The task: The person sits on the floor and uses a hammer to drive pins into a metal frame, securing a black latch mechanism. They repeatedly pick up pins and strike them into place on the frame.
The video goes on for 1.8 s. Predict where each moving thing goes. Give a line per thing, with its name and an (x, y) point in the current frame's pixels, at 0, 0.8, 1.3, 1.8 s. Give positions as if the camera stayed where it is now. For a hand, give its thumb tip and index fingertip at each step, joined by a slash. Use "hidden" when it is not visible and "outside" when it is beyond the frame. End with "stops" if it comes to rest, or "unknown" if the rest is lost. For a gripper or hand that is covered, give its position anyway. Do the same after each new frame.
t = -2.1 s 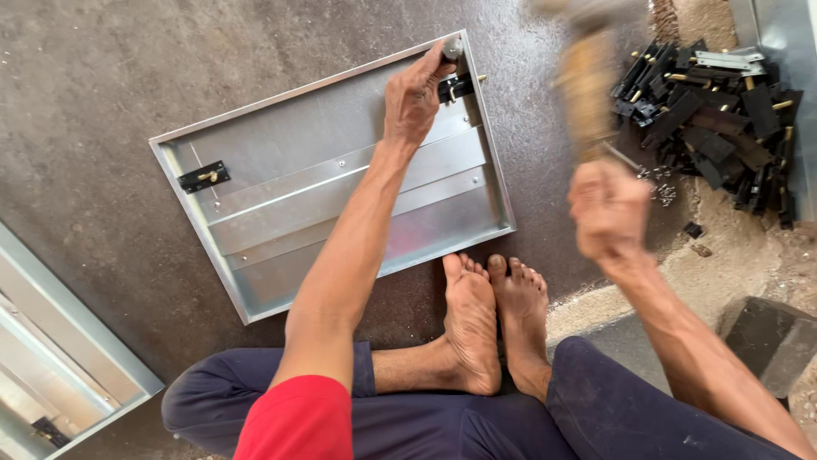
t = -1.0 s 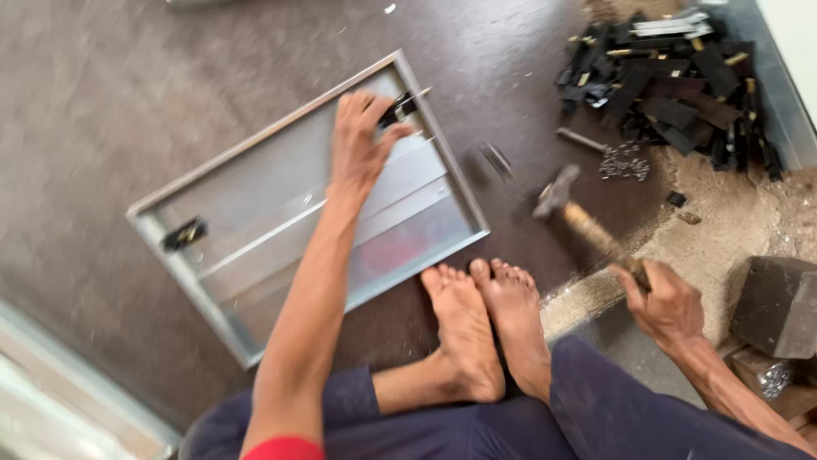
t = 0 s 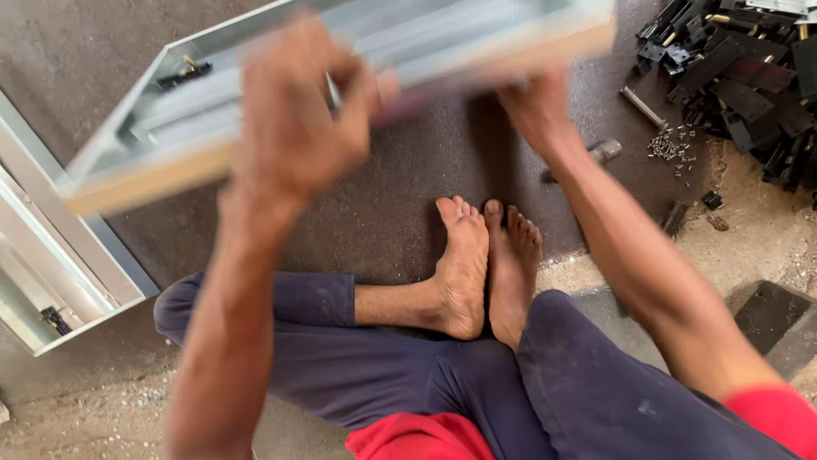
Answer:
rectangular sheet-metal frame: (345, 83) (246, 54) (344, 125) (231, 66)
left hand: (390, 75)/(364, 94) (339, 35)/(321, 39) (418, 196)/(405, 198) (340, 27)/(330, 37)
right hand: (504, 74)/(491, 61) (474, 44)/(479, 27) (531, 53)/(538, 51) (461, 30)/(462, 29)

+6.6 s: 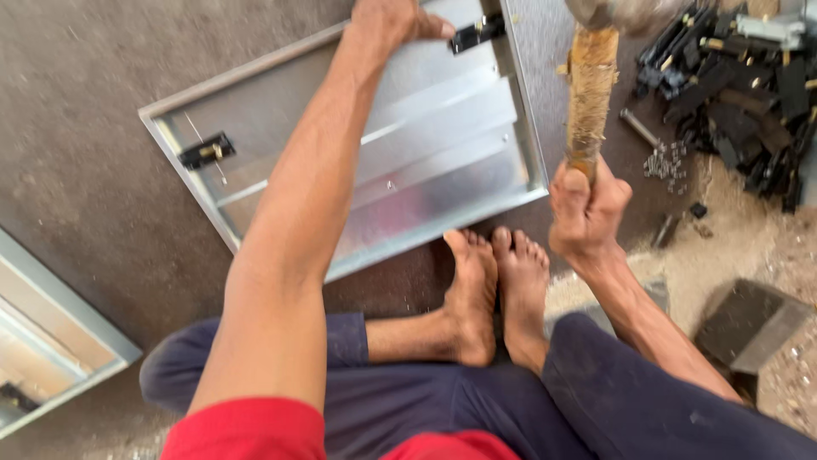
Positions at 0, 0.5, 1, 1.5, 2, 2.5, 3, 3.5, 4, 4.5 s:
wooden-handled hammer: (591, 83) (570, 98) (522, 135) (522, 111) (550, 151) (525, 109) (568, 170) (658, 86) (645, 86) (593, 91)
right hand: (571, 177)/(561, 195) (562, 177)/(552, 196) (542, 186)/(547, 218) (545, 176)/(541, 187) (554, 200)/(553, 222) (558, 170)/(561, 202) (570, 209)/(564, 202) (573, 158)/(567, 182) (653, 121)/(616, 164) (610, 121)/(589, 168)

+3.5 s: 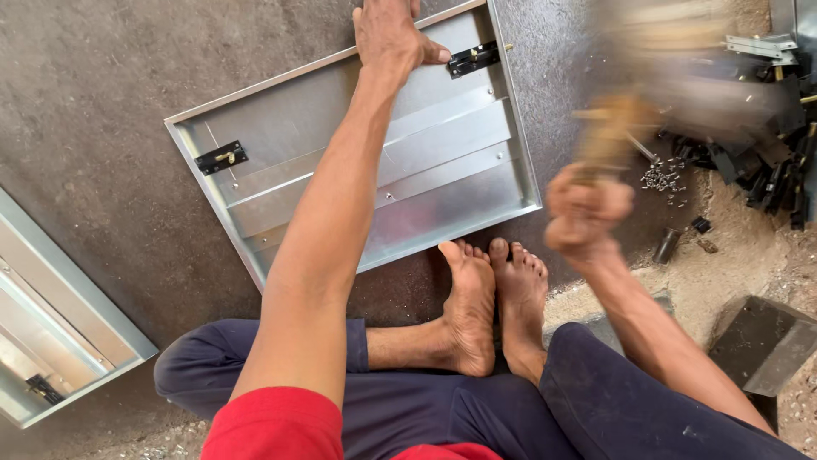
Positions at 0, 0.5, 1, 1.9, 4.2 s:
wooden-handled hammer: (619, 109) (619, 112) (570, 117) (581, 216) (581, 216)
rectangular sheet-metal frame: (357, 147) (357, 147) (357, 147) (269, 273) (80, 396)
left hand: (447, 58)/(411, 23) (476, 90)/(465, 61) (460, 87)/(455, 65) (318, 299)/(319, 292) (426, 220)/(413, 181)
right hand: (556, 177)/(555, 201) (632, 144)/(600, 184) (593, 145)/(575, 189) (430, 303)/(410, 288) unknown

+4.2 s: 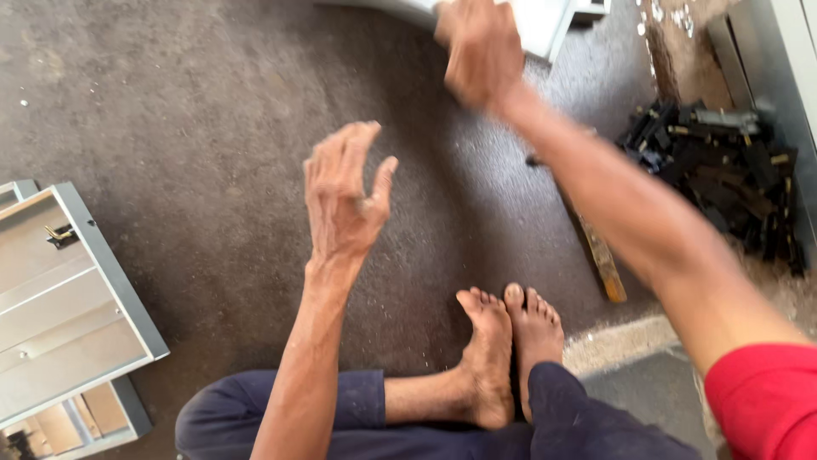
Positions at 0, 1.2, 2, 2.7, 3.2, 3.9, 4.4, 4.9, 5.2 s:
wooden-handled hammer: (590, 230) (590, 230) (590, 230) (590, 230) (590, 230) (590, 230) (556, 190) (489, 187) (486, 184)
black latch with brass bolt: hidden (496, 219) (388, 212) (422, 183) (424, 181) (455, 160) (452, 168) stops
left hand: (393, 168)/(375, 131) (478, 243)/(485, 212) (377, 222)/(371, 208) (415, 188)/(417, 182) (417, 192)/(412, 180) (448, 174)/(441, 163) (450, 179)/(437, 169) (445, 174)/(438, 173) (442, 174)/(435, 173)

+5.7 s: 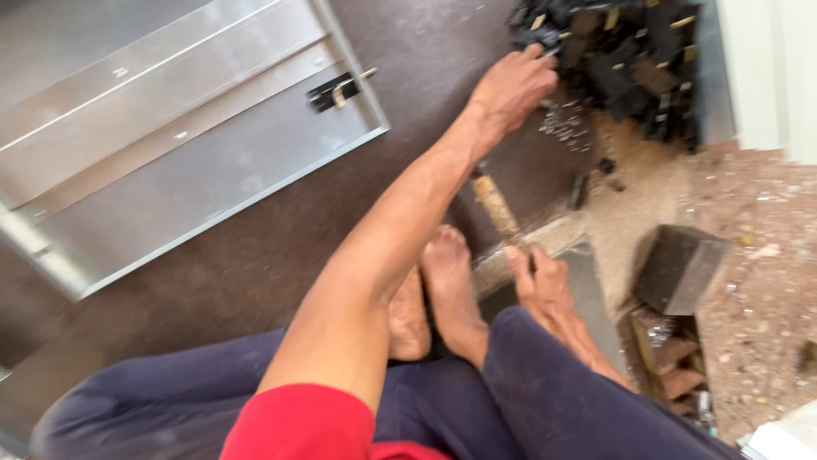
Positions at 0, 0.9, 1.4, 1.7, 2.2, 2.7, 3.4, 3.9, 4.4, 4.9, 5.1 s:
wooden-handled hammer: (498, 211) (566, 93) (456, 126) (544, 189) (721, 197) (501, 153) (621, 136) (632, 126) (538, 199) (543, 215) (543, 215)
thin steel punch: (476, 80) (365, 72) (372, 70) (355, 78) (510, 59) stops
short thick steel punch: (578, 192) (578, 192) (578, 192) (578, 192) (476, 133) (340, 55) (363, 67) (369, 62) (474, 178) stops
left hand: (527, 93)/(544, 83) (365, 81)/(366, 66) (368, 87)/(369, 67) (403, 111)/(406, 99) (580, 186)/(591, 178) (352, 72)/(349, 41) (348, 77)/(354, 56) (349, 73)/(355, 49) (370, 113)/(352, 94) (365, 119)/(356, 104) (361, 117)/(353, 103)
right hand: (514, 249)/(526, 263) (552, 182)/(533, 191) (493, 186)/(501, 198) (558, 239)/(555, 260) (676, 255)/(643, 271) (517, 209)/(512, 235) (537, 175)/(520, 187) (543, 178)/(532, 173) (562, 233)/(575, 230) (589, 133)/(591, 129) (588, 133)/(587, 130)

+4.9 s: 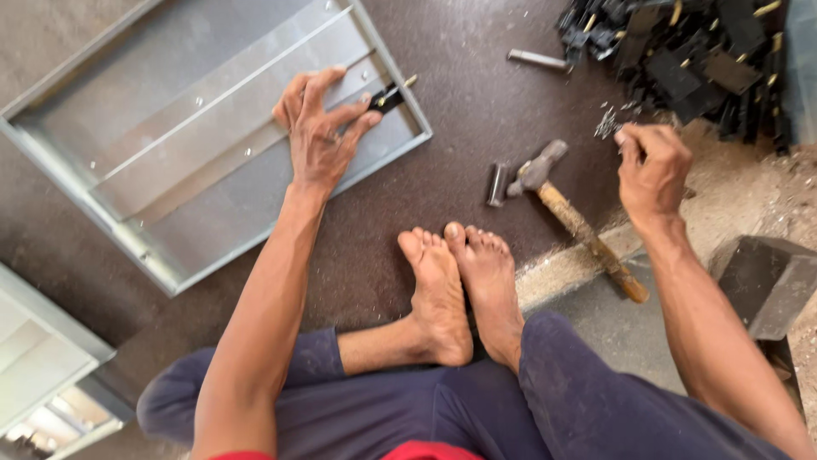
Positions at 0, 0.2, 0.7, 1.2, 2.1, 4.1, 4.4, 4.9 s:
wooden-handled hammer: (577, 226) (577, 226) (577, 226) (577, 226) (424, 141) (416, 149) (523, 109) (462, 128)
rectangular sheet-metal frame: (220, 128) (220, 128) (209, 147) (227, 160) (204, 161) (143, 177) stops
black latch with brass bolt: (386, 98) (386, 98) (347, 89) (346, 106) (341, 96) (360, 89) stops
left hand: (375, 125)/(366, 111) (371, 123)/(363, 110) (329, 173)/(310, 167) (353, 179)/(334, 174) (353, 174)/(340, 170) unknown
right hand: (620, 135)/(623, 130) (619, 135)/(619, 132) (417, 174)/(416, 163) (521, 230)/(551, 200) (454, 205)/(472, 219) (455, 204)/(475, 223) (477, 214)/(481, 220) (472, 182)/(477, 204)

